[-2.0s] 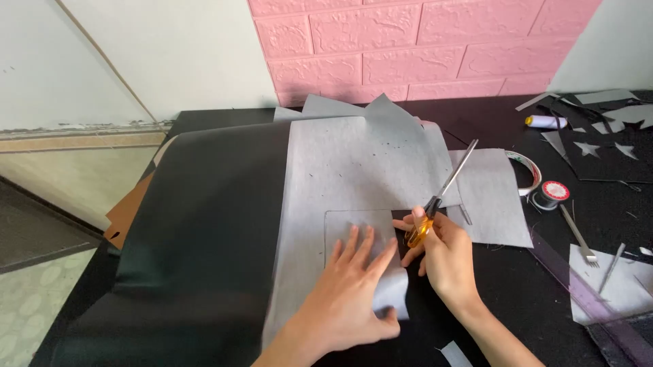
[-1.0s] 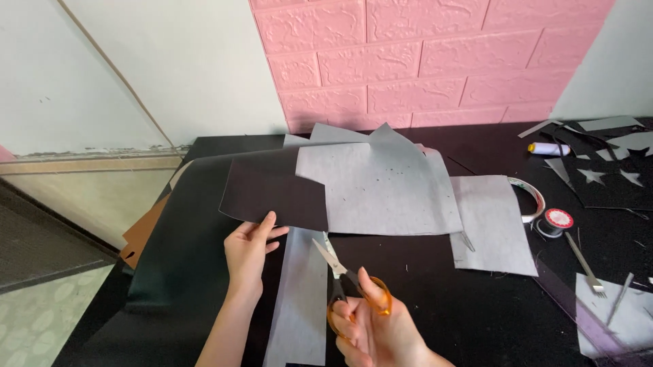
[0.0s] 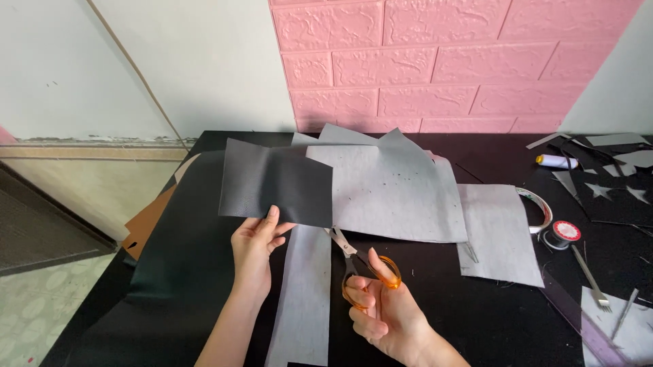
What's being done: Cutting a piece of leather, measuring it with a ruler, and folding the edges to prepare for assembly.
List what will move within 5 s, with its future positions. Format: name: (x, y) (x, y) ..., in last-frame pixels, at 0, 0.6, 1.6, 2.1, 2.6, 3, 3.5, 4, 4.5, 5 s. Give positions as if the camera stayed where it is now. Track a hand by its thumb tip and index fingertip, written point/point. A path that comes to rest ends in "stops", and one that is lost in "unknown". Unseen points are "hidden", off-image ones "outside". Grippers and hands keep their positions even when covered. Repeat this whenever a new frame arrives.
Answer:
rectangular black leather piece with grey backing: (276, 183) (272, 183) (269, 183) (273, 184) (259, 177) (355, 232) (402, 246) (403, 269) (400, 256) (416, 217)
orange-handled scissors: (353, 259) (346, 254) (339, 258) (339, 262) (364, 288) (408, 302) (418, 306) (433, 311) (456, 319) (456, 319)
left hand: (277, 210)/(272, 229) (270, 208)/(267, 226) (268, 209)/(267, 220) (272, 209)/(267, 232) (260, 204)/(259, 219) (290, 229)/(319, 226) (344, 252)/(374, 250) (389, 275)/(399, 259) (378, 263)/(385, 277) (402, 295)/(432, 256)
right hand: (374, 252)/(364, 288) (365, 247)/(359, 280) (356, 247)/(352, 288) (350, 248)/(354, 289) (368, 299)/(395, 326) (434, 287)/(419, 291) (417, 246)/(401, 243) (416, 251)/(403, 246) (421, 247)/(409, 231) (410, 272)/(396, 225)

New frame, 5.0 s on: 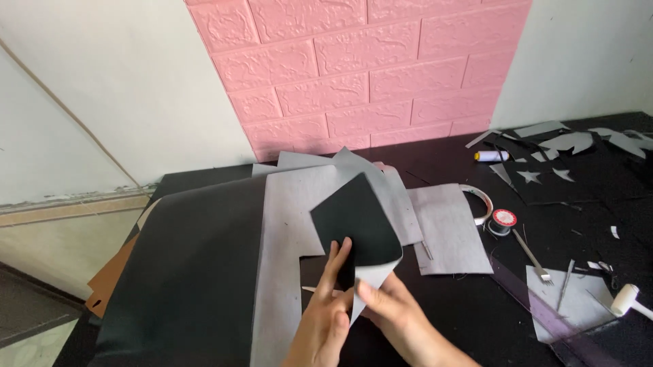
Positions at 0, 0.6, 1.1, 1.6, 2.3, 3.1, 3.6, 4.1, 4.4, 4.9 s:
rectangular black leather piece with grey backing: (359, 232) (357, 269) (347, 264) (347, 264) (322, 271) (323, 277) (320, 280) (329, 269) (336, 248) (336, 245)
left hand: (346, 308)/(380, 266) (324, 274)/(326, 248) (313, 269)/(314, 257) (313, 269)/(312, 257) (309, 262)/(314, 263) (310, 260)/(298, 279) (306, 264)/(311, 259) (312, 261)/(290, 286) (313, 264)/(300, 260) (313, 263)/(289, 285)
right hand: (359, 284)/(350, 242) (377, 274)/(373, 267) (370, 270)/(358, 256) (374, 265)/(362, 255) (394, 259)/(388, 226) unknown

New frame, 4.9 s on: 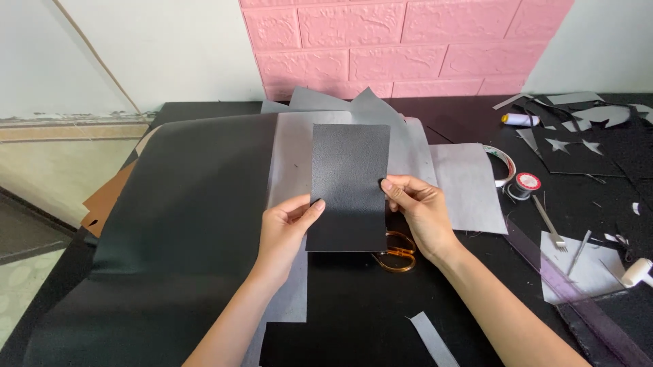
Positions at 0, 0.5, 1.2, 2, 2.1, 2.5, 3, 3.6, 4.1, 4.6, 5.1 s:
rectangular black leather piece with grey backing: (349, 188) (349, 188) (346, 196) (348, 195) (348, 196) (349, 196) (327, 178) (335, 191) (348, 170) (357, 169) (342, 169)
left hand: (323, 204)/(296, 223) (321, 206)/(315, 193) (327, 206)/(290, 225) (310, 193)/(292, 224) (306, 191)/(292, 224) (321, 202)/(298, 224) (307, 193)/(278, 222) (321, 196)/(336, 217) (308, 192)/(279, 218) (300, 188)/(304, 178) (305, 194)/(310, 199)
right hand: (386, 186)/(381, 181) (378, 189)/(380, 198) (377, 191)/(375, 205) (375, 196)/(375, 198) (376, 196)/(375, 197) (379, 193)/(372, 192) (359, 213)/(369, 225) (384, 184)/(373, 193) (391, 180)/(384, 187) (406, 176)/(396, 189) (427, 164)/(381, 170)

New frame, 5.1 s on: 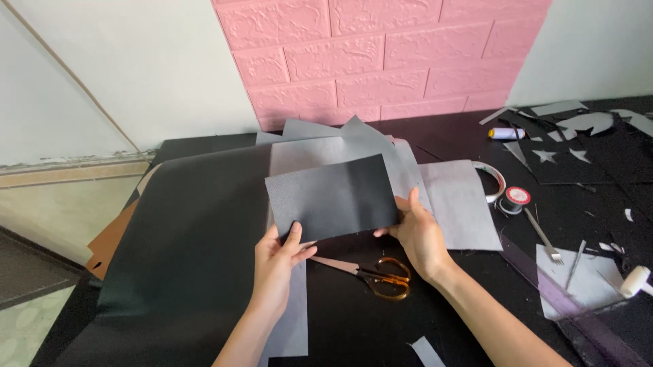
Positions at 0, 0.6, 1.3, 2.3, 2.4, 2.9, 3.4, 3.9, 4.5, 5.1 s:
rectangular black leather piece with grey backing: (333, 199) (332, 210) (337, 211) outside stops
translucent purple ruler: (561, 301) (561, 301) (561, 301) (561, 301) (561, 301) (547, 276) (577, 235) (348, 363) (366, 366) (376, 366)
left hand: (299, 226)/(304, 229) (293, 220)/(274, 252) (292, 221)/(278, 244) (281, 312)/(292, 282) (301, 366)/(306, 330) outside outside outside/(333, 349) outside/(354, 340) outside/(367, 335)
right hand: (414, 189)/(371, 196) (386, 201)/(381, 218) (384, 206)/(397, 228) (448, 360)/(442, 328) (504, 318)/(509, 284) (558, 292)/(547, 273) (627, 323)/(615, 295) outside outside outside

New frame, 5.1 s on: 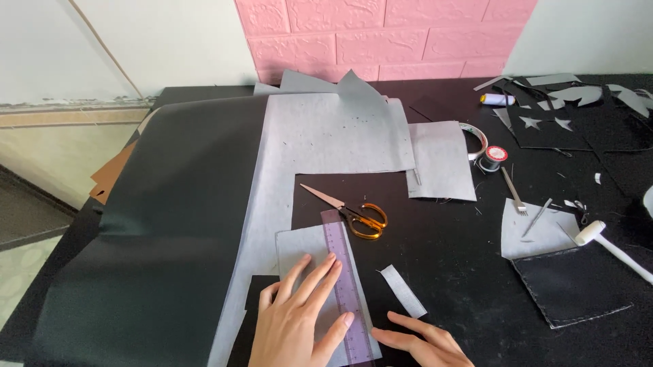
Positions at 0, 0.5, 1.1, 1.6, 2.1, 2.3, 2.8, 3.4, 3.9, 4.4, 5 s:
rectangular black leather piece with grey backing: (324, 293) (324, 293) (324, 293) (318, 296) (305, 319) (320, 318) (367, 292) (375, 297) (401, 294) stops
translucent purple ruler: (348, 288) (291, 280) (291, 273) (276, 276) (246, 273) (250, 269) (311, 263) (316, 275) (319, 275) stops
small grey leather strip: (403, 291) (403, 291) (403, 291) (403, 291) (403, 291) (410, 293) (454, 292) (460, 294) (489, 308) stops
left hand: (354, 312)/(343, 262) (286, 277)/(291, 243) outside/(286, 334) (250, 365)/(254, 335) (234, 362)/(235, 321) (236, 353)/(240, 314) (284, 342)/(320, 313) (311, 364)/(317, 322) outside/(319, 321) stops
right hand: outside/(368, 326) (388, 359)/(372, 329) (383, 360)/(370, 339) outside/(360, 349) outside/(283, 356) (330, 352)/(317, 315) (367, 322)/(359, 283) (367, 342)/(372, 288) (393, 338)/(400, 287) (393, 336)/(399, 286) (364, 360)/(355, 317)

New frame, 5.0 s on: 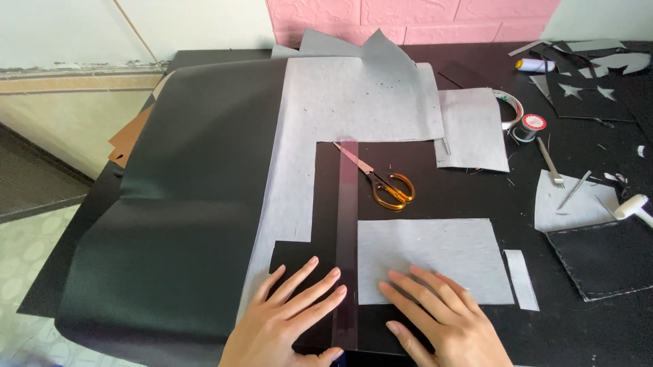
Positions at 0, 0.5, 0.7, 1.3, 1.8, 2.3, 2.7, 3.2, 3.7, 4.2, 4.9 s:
rectangular black leather piece with grey backing: (430, 261) (430, 261) (430, 261) (430, 261) (428, 264) (437, 301) stops
right hand: (390, 323)/(382, 282) (382, 313)/(370, 280) (381, 313)/(370, 279) (379, 312)/(370, 280) (398, 307)/(389, 249) (402, 347)/(397, 280) (423, 365)/(422, 336) outside/(429, 349) outside/(432, 351) outside/(432, 356) outside/(420, 357)

